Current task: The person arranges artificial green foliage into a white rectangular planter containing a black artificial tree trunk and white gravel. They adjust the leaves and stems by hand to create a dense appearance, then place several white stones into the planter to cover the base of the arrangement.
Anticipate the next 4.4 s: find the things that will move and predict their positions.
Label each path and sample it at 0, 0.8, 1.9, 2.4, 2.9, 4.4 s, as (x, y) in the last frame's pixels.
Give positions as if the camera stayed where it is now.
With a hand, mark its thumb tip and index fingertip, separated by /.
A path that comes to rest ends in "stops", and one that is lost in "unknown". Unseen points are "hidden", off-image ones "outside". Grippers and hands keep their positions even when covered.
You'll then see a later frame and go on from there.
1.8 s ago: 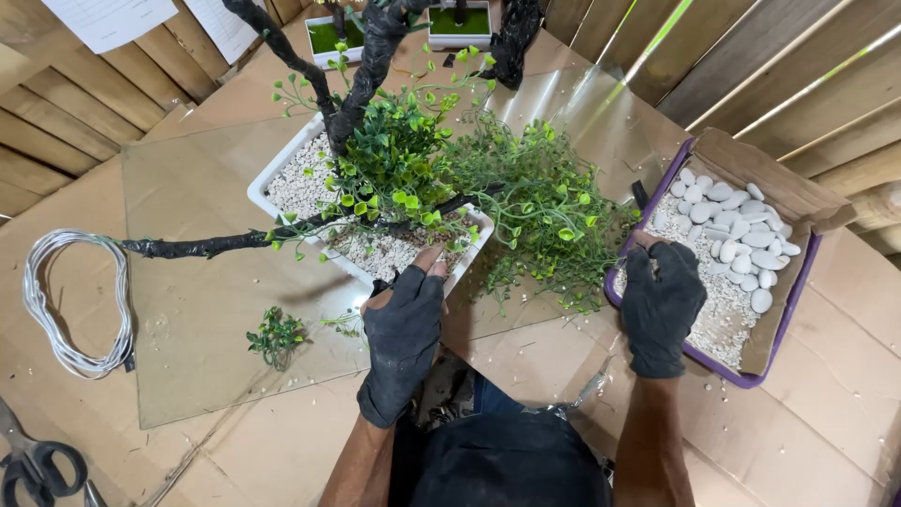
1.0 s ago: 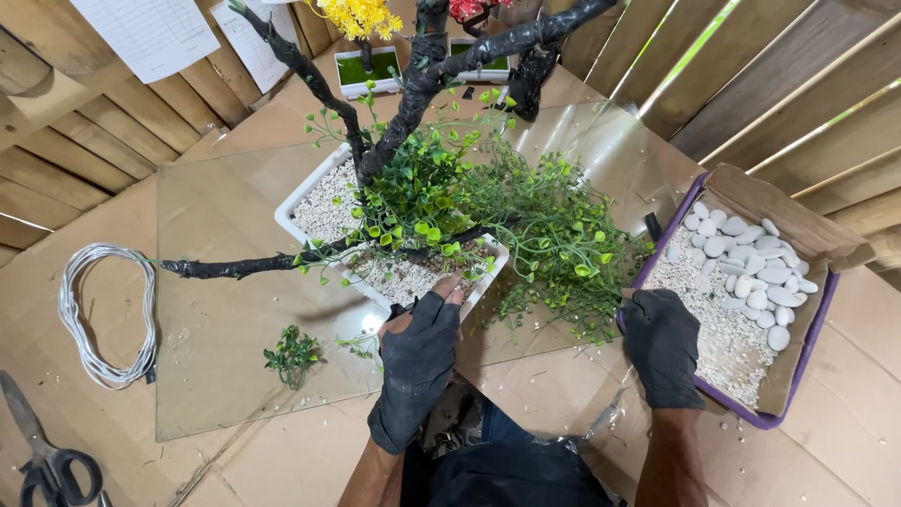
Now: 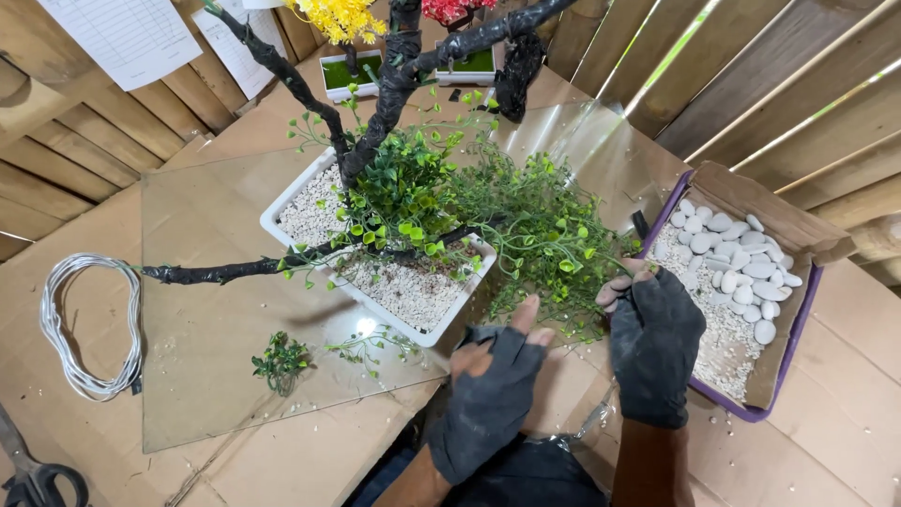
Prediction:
green artificial leaf sprig: (617, 265) (565, 315) (557, 292) (647, 156) (619, 123) (567, 139)
left hand: (512, 344)/(535, 329) (562, 280)/(557, 263) (540, 314)/(544, 288) (490, 304)/(461, 286) (495, 258)/(469, 224) (476, 245)/(470, 203)
right hand: (645, 274)/(621, 263) (577, 331)/(572, 310) (545, 331)/(541, 335) (600, 212)/(584, 217) (552, 190)/(547, 181) (517, 200)/(524, 191)

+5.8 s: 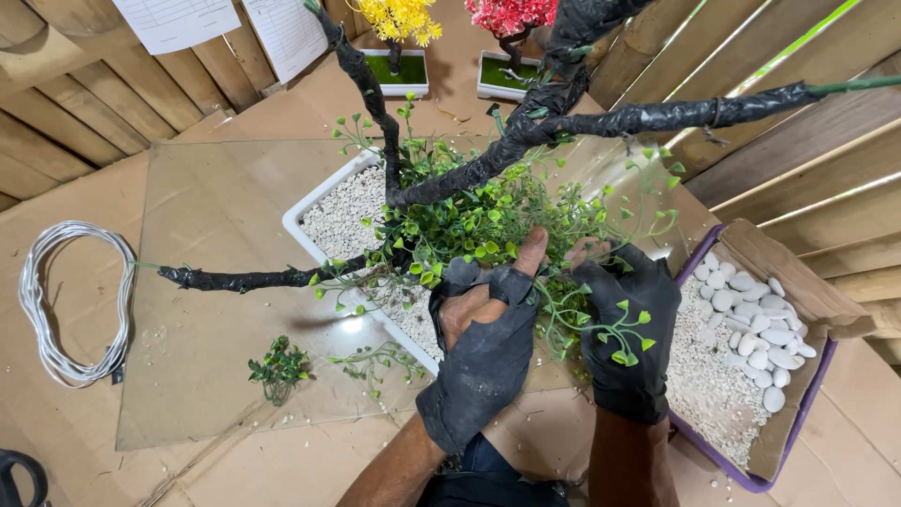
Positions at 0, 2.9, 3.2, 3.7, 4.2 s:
green artificial leaf sprig: (641, 200) (604, 193) stops
left hand: (535, 292)/(526, 242) (468, 364)/(471, 328) (462, 376)/(442, 356) (457, 373)/(452, 353) (449, 390)/(457, 376)
right hand: (594, 283)/(566, 264) (621, 343)/(615, 313) (658, 363)/(645, 334) (657, 356)/(659, 336) (598, 315)/(608, 300)

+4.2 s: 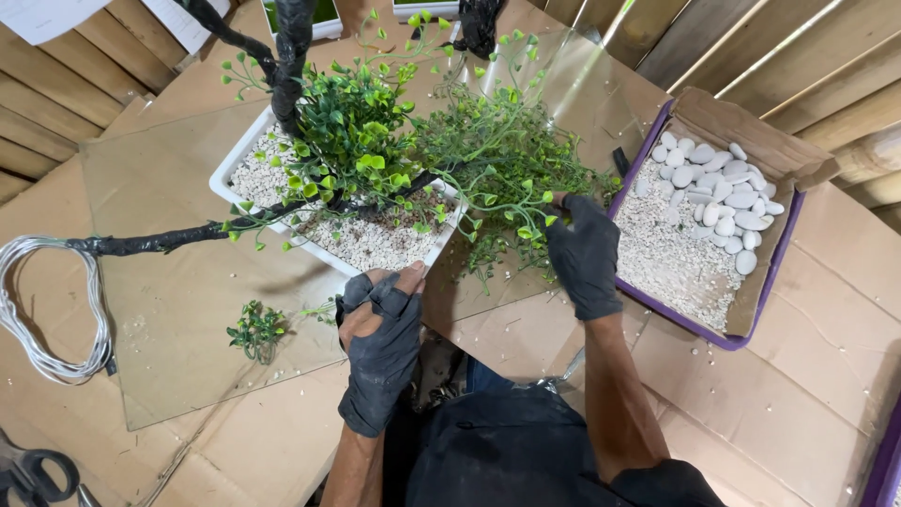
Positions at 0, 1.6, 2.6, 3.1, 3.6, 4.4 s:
green artificial leaf sprig: hidden hidden (534, 222) (564, 230) (609, 266) (604, 280)
left hand: (411, 312)/(419, 299) (419, 289)/(412, 273) (478, 285)/(466, 251) (485, 276)/(478, 251) (508, 289)/(514, 269) (508, 264)/(524, 276)
right hand: (540, 209)/(550, 193) (566, 185)/(548, 176) (521, 252)/(510, 245) (613, 288)/(630, 280) (529, 293)/(534, 255) (520, 254)/(533, 248)

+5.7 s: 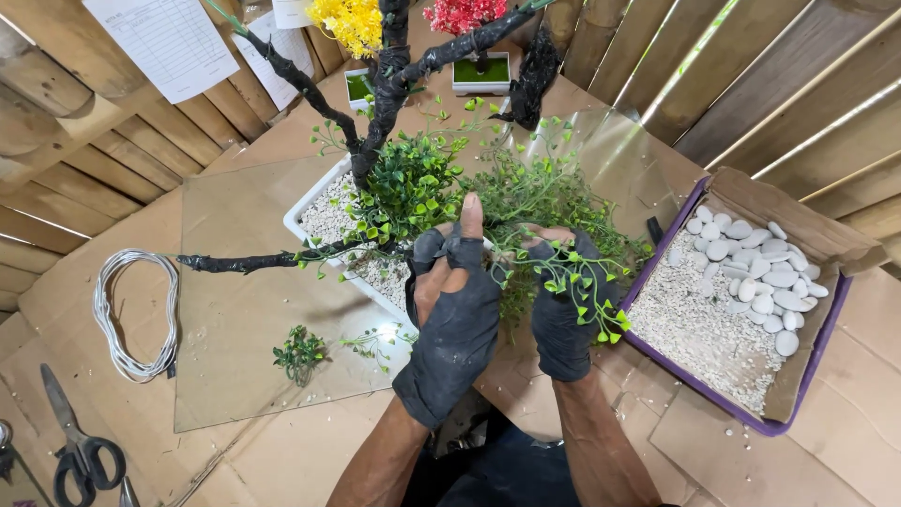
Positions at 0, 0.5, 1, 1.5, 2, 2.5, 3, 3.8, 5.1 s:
green artificial leaf sprig: (591, 289) (582, 289) (584, 289) (577, 288) (576, 290) (577, 284) (580, 281) (587, 281) (591, 263)
left hand: (511, 262)/(464, 215) (505, 247)/(469, 208) (470, 230)/(470, 197) (473, 230)/(468, 195) (490, 230)/(468, 189) (492, 235)/(473, 196) (494, 248)/(481, 212) (495, 256)/(495, 224) (499, 239)/(484, 210)
right hand: (541, 247)/(549, 222) (519, 248)/(544, 234) (526, 245)/(543, 228) (530, 244)/(538, 221) (530, 250)/(544, 236) (519, 249)/(538, 239) (525, 240)/(532, 237) (524, 246)/(561, 217) (525, 239)/(530, 233)

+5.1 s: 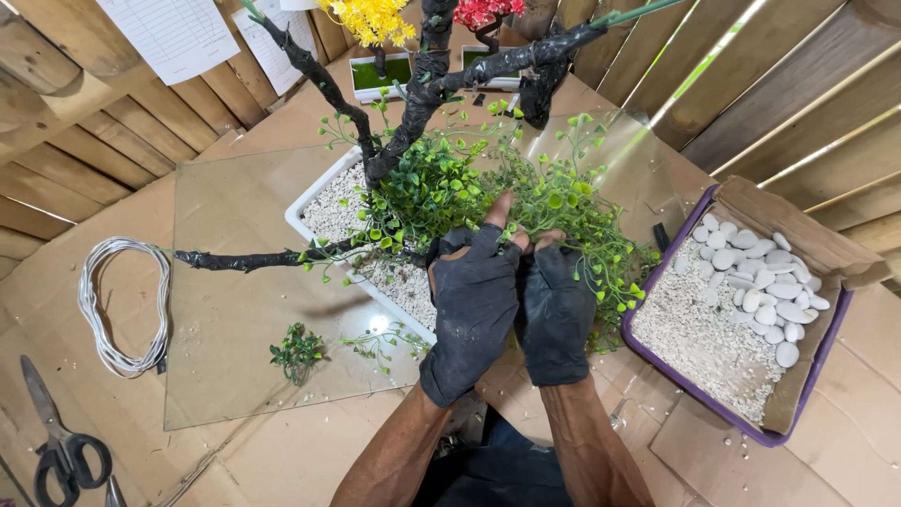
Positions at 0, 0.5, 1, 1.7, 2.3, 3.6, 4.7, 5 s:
green artificial leaf sprig: (605, 270) (603, 275) (594, 290) stops
green artificial leaf sprig: hidden hidden hidden hidden hidden hidden (593, 335) (616, 326)
left hand: (513, 243)/(496, 211) (511, 246)/(506, 221) (505, 277)/(495, 246) (426, 343)/(417, 314) (419, 350)/(426, 325) (428, 344)/(431, 323) (565, 350)/(568, 321) (576, 351)/(583, 327)
right hand: (538, 243)/(543, 236) (535, 243)/(542, 238) (576, 295)/(559, 279) (530, 353)/(518, 344) (559, 332)/(562, 321) (494, 346)/(512, 348) (573, 353)/(581, 334) (612, 333)/(609, 322)

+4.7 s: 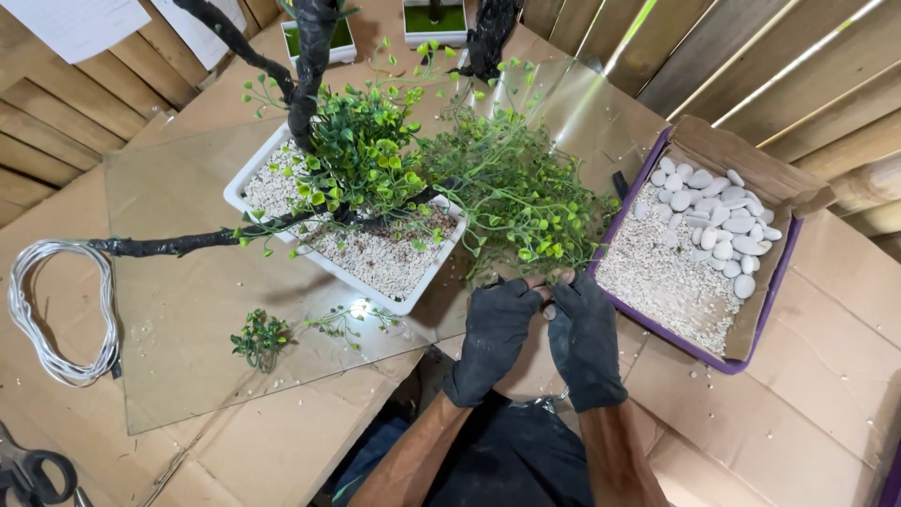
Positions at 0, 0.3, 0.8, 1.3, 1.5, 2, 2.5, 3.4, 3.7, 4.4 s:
green artificial leaf sprig: (558, 284) (579, 272) (639, 266) (722, 155) (657, 127) (622, 123) (613, 122) (614, 131) (609, 122) (609, 141)
left hand: (532, 302)/(532, 273) (543, 302)/(548, 278) (581, 312)/(577, 273) (428, 274)/(495, 252) (447, 192)/(414, 165) (489, 146)/(474, 114) (499, 151)/(477, 118) (504, 160)/(473, 123) (503, 162)/(471, 123) (500, 166)/(466, 132)
right hand: (540, 304)/(546, 285) (575, 280)/(571, 269) (589, 280)/(600, 272) (624, 192)/(624, 186) (578, 156)/(585, 150) (537, 151)/(546, 156) (538, 153)/(547, 154) (531, 150)/(543, 155) (520, 161)/(536, 151) (506, 157)/(517, 161)

